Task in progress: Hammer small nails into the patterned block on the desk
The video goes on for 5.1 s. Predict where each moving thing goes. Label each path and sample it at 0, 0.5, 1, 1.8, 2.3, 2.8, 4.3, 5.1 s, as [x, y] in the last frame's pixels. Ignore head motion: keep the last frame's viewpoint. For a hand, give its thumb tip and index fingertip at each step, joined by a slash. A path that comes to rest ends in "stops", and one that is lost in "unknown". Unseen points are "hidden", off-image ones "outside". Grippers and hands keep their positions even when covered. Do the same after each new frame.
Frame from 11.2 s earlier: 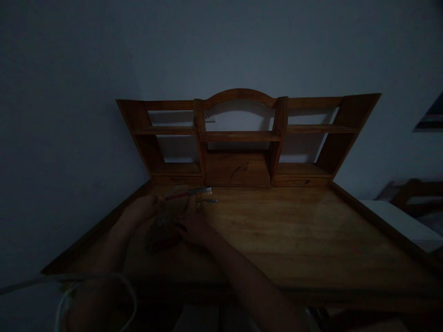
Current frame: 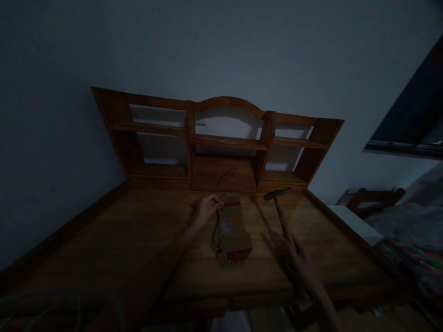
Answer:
wooden-handled hammer: [282, 220] hidden hidden [266, 223] [260, 225] hidden [263, 226] [262, 225]
left hand: [224, 203]/[218, 204] [225, 205]/[219, 205] [225, 204]/[220, 204] [211, 243]/[213, 238] [216, 249]/[219, 246] [216, 246]/[221, 243] [231, 205]/[230, 205] [231, 206]/[230, 207]

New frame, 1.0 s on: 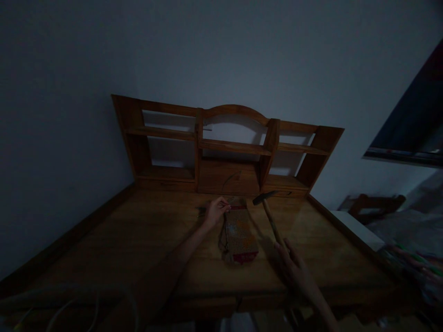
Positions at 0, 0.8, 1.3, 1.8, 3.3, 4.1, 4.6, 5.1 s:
left hand: [232, 205]/[227, 205] [219, 242]/[221, 238] [225, 248]/[227, 246] [225, 246]/[229, 243] [238, 207]/[236, 207] [238, 208]/[236, 209] [236, 210]/[236, 211] [237, 212]/[234, 196]

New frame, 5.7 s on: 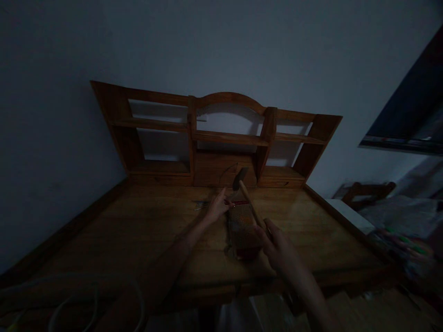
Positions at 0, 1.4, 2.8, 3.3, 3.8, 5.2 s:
wooden-handled hammer: [252, 207] [280, 211] [272, 209] [273, 209] hidden [254, 205]
left hand: [234, 205]/[228, 186] [194, 200]/[194, 199] [229, 207]/[240, 194] [233, 205]/[238, 196] [235, 205]/[232, 194] [234, 207]/[230, 191]
right hand: [256, 227]/[256, 230] [282, 222]/[278, 228] [278, 223]/[275, 223] [278, 222]/[273, 223] unknown

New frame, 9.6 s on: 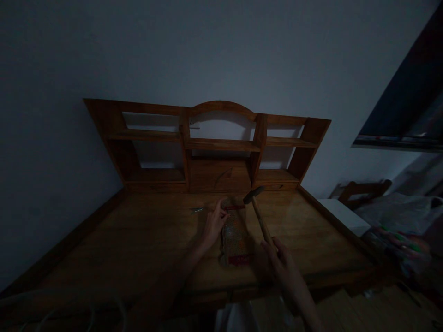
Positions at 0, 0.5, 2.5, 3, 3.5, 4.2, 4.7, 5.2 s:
wooden-handled hammer: hidden [241, 229] [270, 229] [269, 228] [267, 228] [268, 228] [266, 229] [264, 230]
small metal nail: hidden hidden hidden hidden [200, 202] [229, 217] stops

